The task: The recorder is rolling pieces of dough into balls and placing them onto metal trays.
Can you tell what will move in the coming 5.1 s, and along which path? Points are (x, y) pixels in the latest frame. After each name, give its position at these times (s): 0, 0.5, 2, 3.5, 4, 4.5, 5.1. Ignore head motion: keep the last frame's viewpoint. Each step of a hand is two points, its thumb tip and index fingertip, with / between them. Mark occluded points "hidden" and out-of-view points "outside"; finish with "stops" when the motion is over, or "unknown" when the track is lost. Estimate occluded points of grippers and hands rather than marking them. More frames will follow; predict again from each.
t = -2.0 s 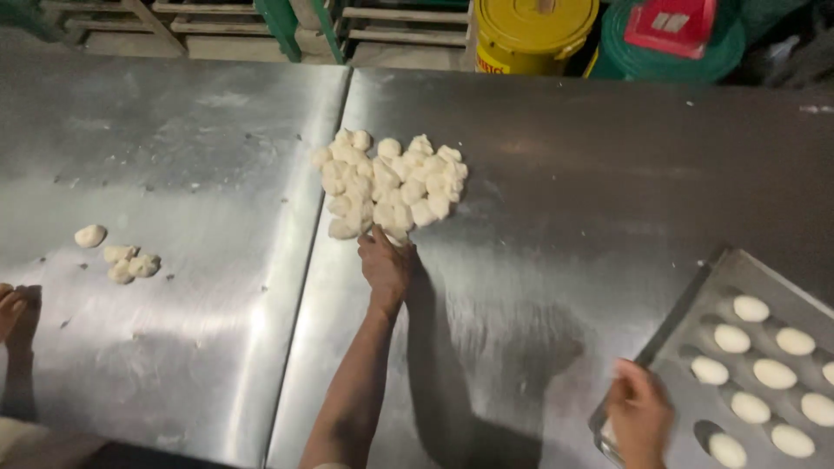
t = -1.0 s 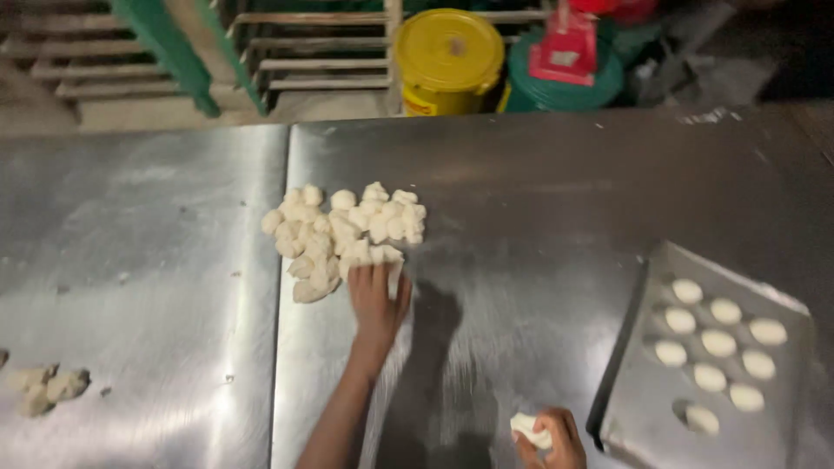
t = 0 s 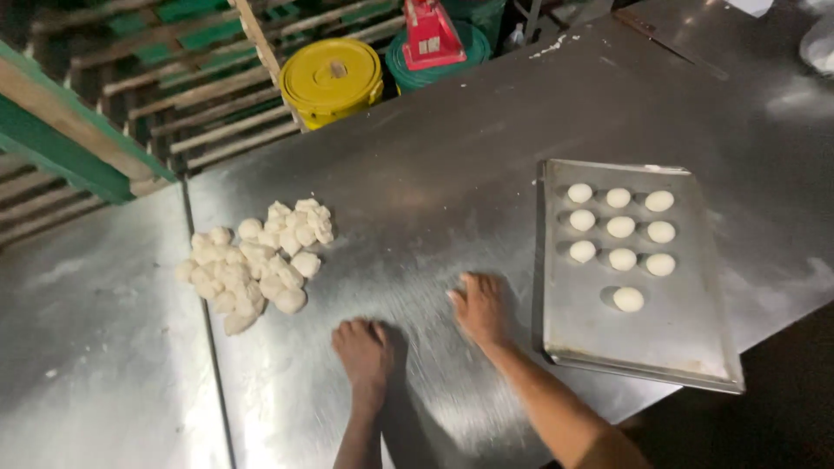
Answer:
dough ball: (459, 289) hidden hidden (644, 331) (633, 310) (670, 317) (650, 325)
dough ball: hidden hidden hidden (560, 322) (552, 300) (580, 308) (565, 317)
left hand: (379, 334)/(366, 336) (372, 379)/(357, 369) (389, 296)/(377, 292) (570, 325)/(571, 304) (566, 314)/(561, 288) (564, 343)/(545, 317) (539, 365)/(527, 365)
right hand: (452, 299)/(463, 282) (466, 331)/(468, 321) (463, 258)/(469, 248) (644, 334)/(649, 310) (637, 333)/(646, 305) (697, 337)/(707, 312) (714, 354)/(718, 348)

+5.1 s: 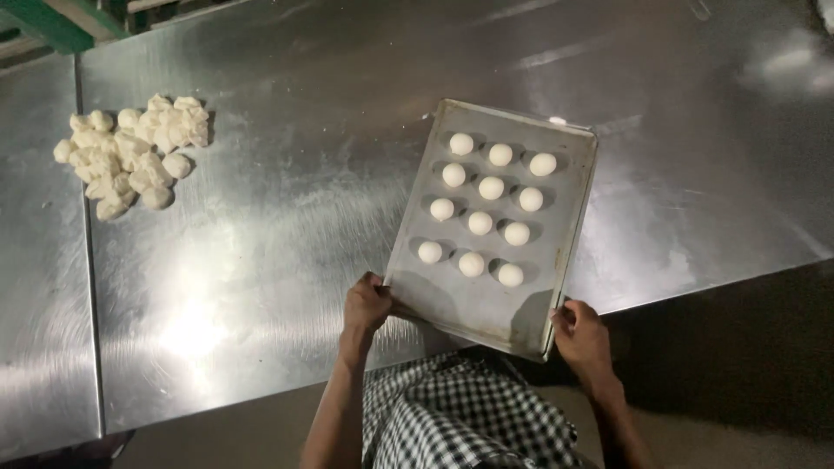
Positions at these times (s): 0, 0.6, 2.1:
metal baking tray: (491, 227) (454, 266) outside
dough ball: (511, 275) (512, 302) outside
dough ball: (430, 251) (417, 308) outside
left hand: (387, 289)/(380, 288) (393, 385)/(385, 337) outside
right hand: (554, 314)/(566, 310) (558, 311)/(560, 333) outside

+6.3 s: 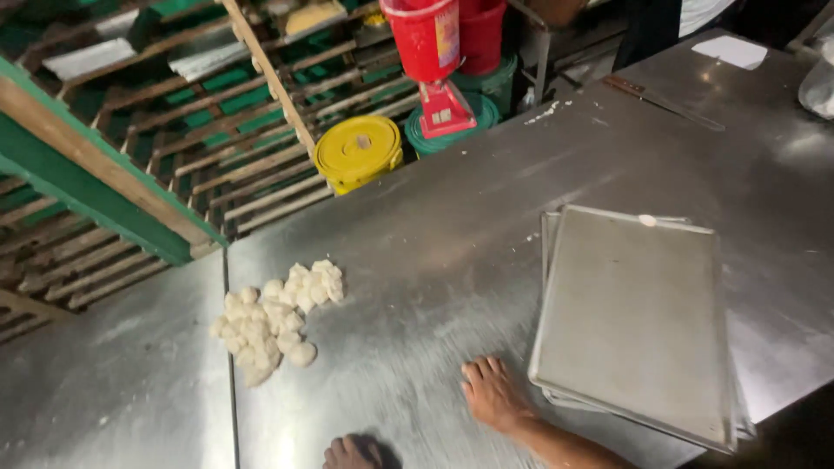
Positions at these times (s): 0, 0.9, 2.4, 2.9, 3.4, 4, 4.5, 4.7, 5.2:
metal baking tray: (635, 319) (614, 288) (634, 329) stops
dough ball: hidden (454, 359) (470, 391) hidden hidden hidden hidden hidden hidden
right hand: (463, 386)/(463, 372) (693, 359)/(703, 340) (464, 396)/(468, 376) (434, 393)/(430, 382) (444, 325)/(448, 317) (468, 317)/(472, 309) (487, 347)/(484, 340) (467, 329)/(467, 322) (483, 323)/(483, 312)

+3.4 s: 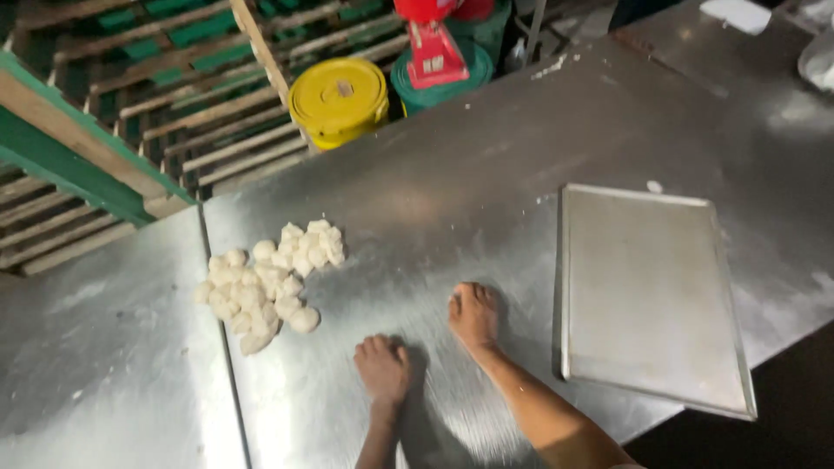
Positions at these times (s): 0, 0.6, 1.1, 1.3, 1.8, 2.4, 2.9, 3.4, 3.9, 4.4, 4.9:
dough ball: hidden hidden hidden hidden hidden (419, 353) (623, 243) (610, 245) (638, 248) stops
dough ball: hidden hidden hidden hidden hidden (499, 318) (691, 413) (674, 373) (634, 305) (618, 279) (643, 284)
left hand: (404, 356)/(390, 351) (395, 357)/(382, 354) (389, 402)/(374, 392) (403, 354)/(389, 351) (386, 364)/(372, 363) (422, 357)/(414, 342) (610, 252)/(610, 234) (602, 259)/(594, 244) (602, 264)/(570, 235) outside (357, 276)/(328, 264)
right hand: (454, 304)/(457, 297) (478, 295)/(482, 287) (499, 324)/(496, 318) (477, 307)/(477, 300) (492, 300)/(492, 290) (499, 329)/(493, 308) (698, 414)/(690, 392) (678, 378)/(671, 351) (638, 313)/(645, 290) (612, 286)/(625, 271) (619, 398)/(623, 387)

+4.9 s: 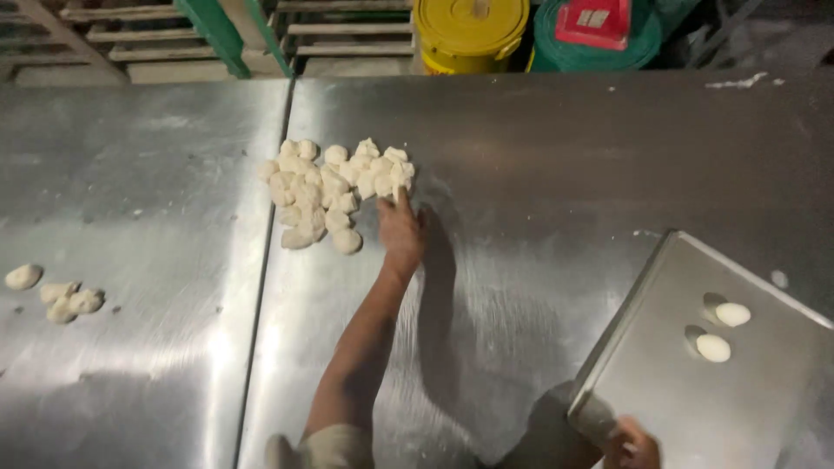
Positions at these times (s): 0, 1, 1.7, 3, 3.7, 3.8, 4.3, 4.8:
dough ball: hidden (400, 428) hidden hidden hidden hidden (500, 353) (697, 382)
dough ball: hidden (505, 406) (506, 340) hidden hidden hidden (590, 444) outside
left hand: (424, 208)/(402, 184) (399, 425)/(388, 403) (392, 368)/(378, 356) (399, 328)/(388, 315) (405, 312)/(399, 303) (422, 297)/(414, 288) (481, 353)/(488, 330) (653, 368)/(658, 349)
right hand: (613, 431)/(622, 423) (497, 396)/(505, 379) (494, 337)/(503, 323) (523, 299)/(527, 292) (518, 284)/(531, 282) (501, 276)/(515, 272) (568, 439)/(563, 420) outside

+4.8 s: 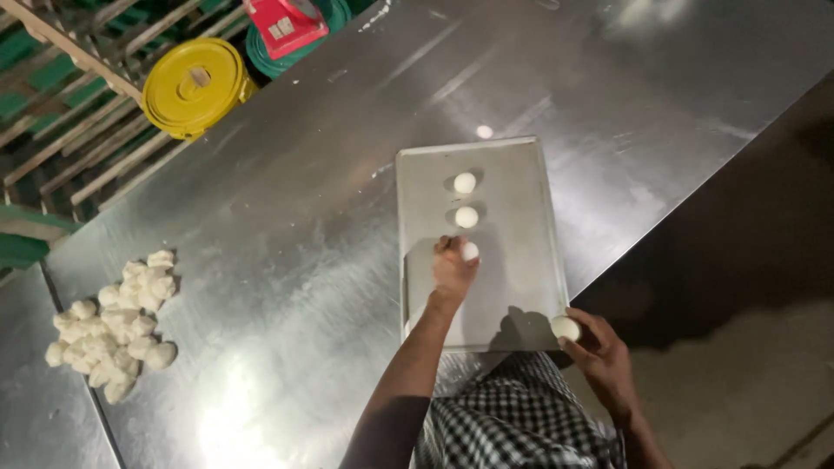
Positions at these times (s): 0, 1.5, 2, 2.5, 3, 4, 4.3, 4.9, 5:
dough ball: (566, 328) (465, 289) stops
dough ball: hidden (140, 352) (209, 425) outside hidden hidden hidden hidden hidden
dough ball: hidden hidden (121, 356) (124, 352) (207, 340) (354, 319) hidden hidden hidden
left hand: (476, 255)/(466, 239) (314, 314)/(314, 306) (184, 359)/(161, 367) outside (249, 410)/(234, 416) (269, 416)/(260, 407) (252, 322)/(238, 323) (259, 311)/(246, 312) (269, 303)/(257, 302)
right hand: (562, 340)/(567, 314) (496, 294)/(508, 270) (352, 360)/(348, 348) (128, 363)/(127, 344) (274, 348)/(280, 320) (350, 317)/(345, 307) (305, 260)/(305, 246) (327, 243)/(327, 233) (317, 253)/(315, 242)

